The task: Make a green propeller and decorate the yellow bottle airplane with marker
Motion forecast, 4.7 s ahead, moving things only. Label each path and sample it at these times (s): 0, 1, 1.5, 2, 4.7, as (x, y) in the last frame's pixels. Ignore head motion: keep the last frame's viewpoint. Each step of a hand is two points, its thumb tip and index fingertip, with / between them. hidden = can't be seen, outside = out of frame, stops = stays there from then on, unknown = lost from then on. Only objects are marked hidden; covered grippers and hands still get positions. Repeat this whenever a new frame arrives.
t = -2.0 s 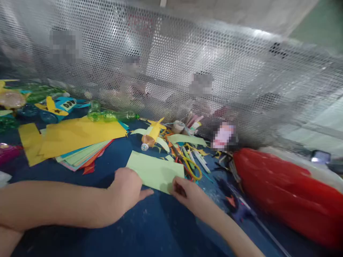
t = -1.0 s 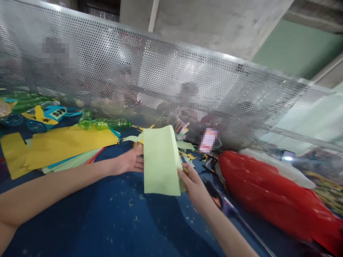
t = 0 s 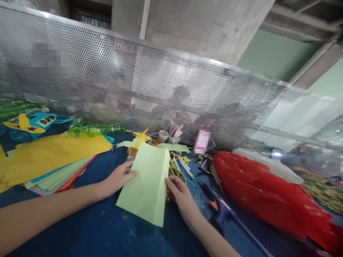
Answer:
light green paper sheet: (145, 183) (147, 171) (146, 161) (133, 138) (143, 144)
red and yellow scissors: (176, 168) (175, 175) (176, 178) (178, 184) (172, 189)
left hand: (142, 172)/(143, 165) (138, 164)/(140, 167) (136, 157)/(137, 160) (123, 142)/(126, 142) (132, 146)/(135, 145)
right hand: (165, 177)/(167, 183) (176, 183)/(177, 181) unknown

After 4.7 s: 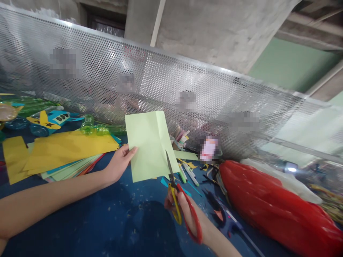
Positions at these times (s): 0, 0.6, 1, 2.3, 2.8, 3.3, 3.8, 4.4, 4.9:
light green paper sheet: (150, 146) (153, 148) (155, 155) (155, 153) (155, 154) (158, 158) (160, 161) stops
left hand: (140, 147)/(143, 147) (142, 149)/(146, 150) (145, 154)/(147, 157) (145, 153)/(147, 157) (145, 153)/(147, 155) (147, 158)/(150, 160) (149, 162)/(152, 164) stops

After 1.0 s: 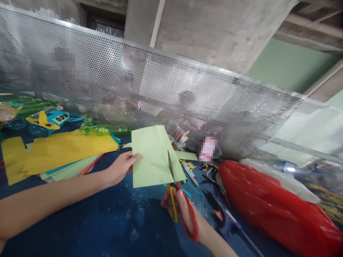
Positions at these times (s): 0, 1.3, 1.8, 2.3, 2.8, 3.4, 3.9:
light green paper sheet: (154, 156) (154, 153) (154, 154) (157, 159) (159, 161) stops
left hand: (144, 154)/(146, 157) (144, 154)/(147, 157) (145, 153)/(147, 155) (147, 158)/(150, 160) (148, 162)/(152, 164) stops

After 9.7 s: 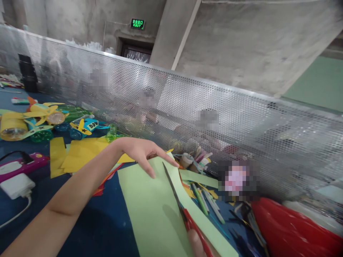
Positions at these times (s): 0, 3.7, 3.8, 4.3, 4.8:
light green paper sheet: (155, 211) (113, 161) (117, 165) stops
light green paper strip: (201, 218) (126, 157) (130, 155) (189, 231) outside
red and yellow scissors: hidden (209, 205) (214, 204) (235, 208) (235, 211)
left hand: (155, 179)/(180, 166) (126, 138)/(127, 137) (134, 136)/(134, 134) (183, 182)/(190, 179) (160, 220)/(167, 215)

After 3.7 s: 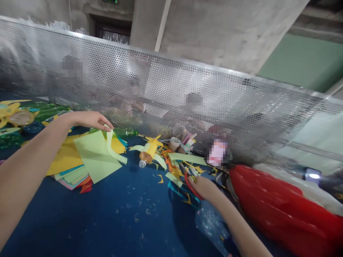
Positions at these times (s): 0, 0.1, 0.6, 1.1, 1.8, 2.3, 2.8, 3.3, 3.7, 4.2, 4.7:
light green paper strip: (113, 150) (116, 147) (174, 206) (179, 238) (174, 231) (174, 213) (171, 201) (170, 203) (171, 207) (171, 201) (161, 182)
red and yellow scissors: (190, 180) (194, 179) (212, 178) (214, 181) (215, 184) stops
white marker with black cap: hidden hidden hidden (199, 180) (195, 175) (191, 171) (190, 175) (206, 176) (180, 187) (194, 176) (202, 184)
left hand: (109, 131)/(111, 129) (117, 127)/(118, 125) (167, 164)/(174, 161) (152, 201)/(158, 196) (157, 228)/(160, 219) (159, 223)/(161, 208) (157, 215)/(158, 197) (156, 214)/(156, 201) (154, 211)/(157, 200) (155, 198)/(151, 199) (144, 162)/(149, 161)
right hand: (188, 174)/(193, 182) (190, 172)/(196, 181) (204, 175)/(209, 176) (215, 179)/(214, 176) (193, 176)/(194, 179) (193, 177)/(193, 179) (191, 177)/(192, 181) (212, 155)/(209, 165) (173, 197)/(176, 193) (190, 175)/(189, 171) (176, 183)/(176, 190)

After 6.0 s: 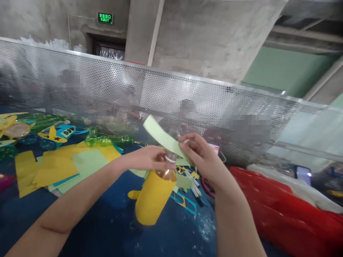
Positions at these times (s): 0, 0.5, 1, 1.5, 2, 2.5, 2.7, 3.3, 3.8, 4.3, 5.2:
light green paper strip: (167, 141) (165, 153) (174, 173) (165, 195) (165, 197) (156, 191) (156, 191) (156, 189) (150, 187) (157, 186) (153, 185)
yellow bottle airplane: (155, 193) (155, 195) (151, 192) (144, 193) (142, 195) (141, 193) stops
left hand: (177, 167)/(174, 165) (176, 173)/(178, 163) (161, 174)/(172, 143) (153, 148)/(153, 142) (156, 167)/(152, 165) (151, 164)/(149, 160) (152, 164)/(149, 161) (148, 160)/(146, 157) (147, 156)/(145, 156) (150, 163)/(147, 159) (149, 157)/(148, 157)
right hand: (179, 144)/(179, 143) (174, 153)/(169, 150) (169, 157)/(163, 156) (162, 163)/(158, 165) (159, 166)/(158, 163) (160, 163)/(158, 162) (161, 163)/(159, 164) (159, 160)/(156, 161) (159, 161)/(157, 164) (159, 159)/(158, 162) (159, 160)/(160, 165)

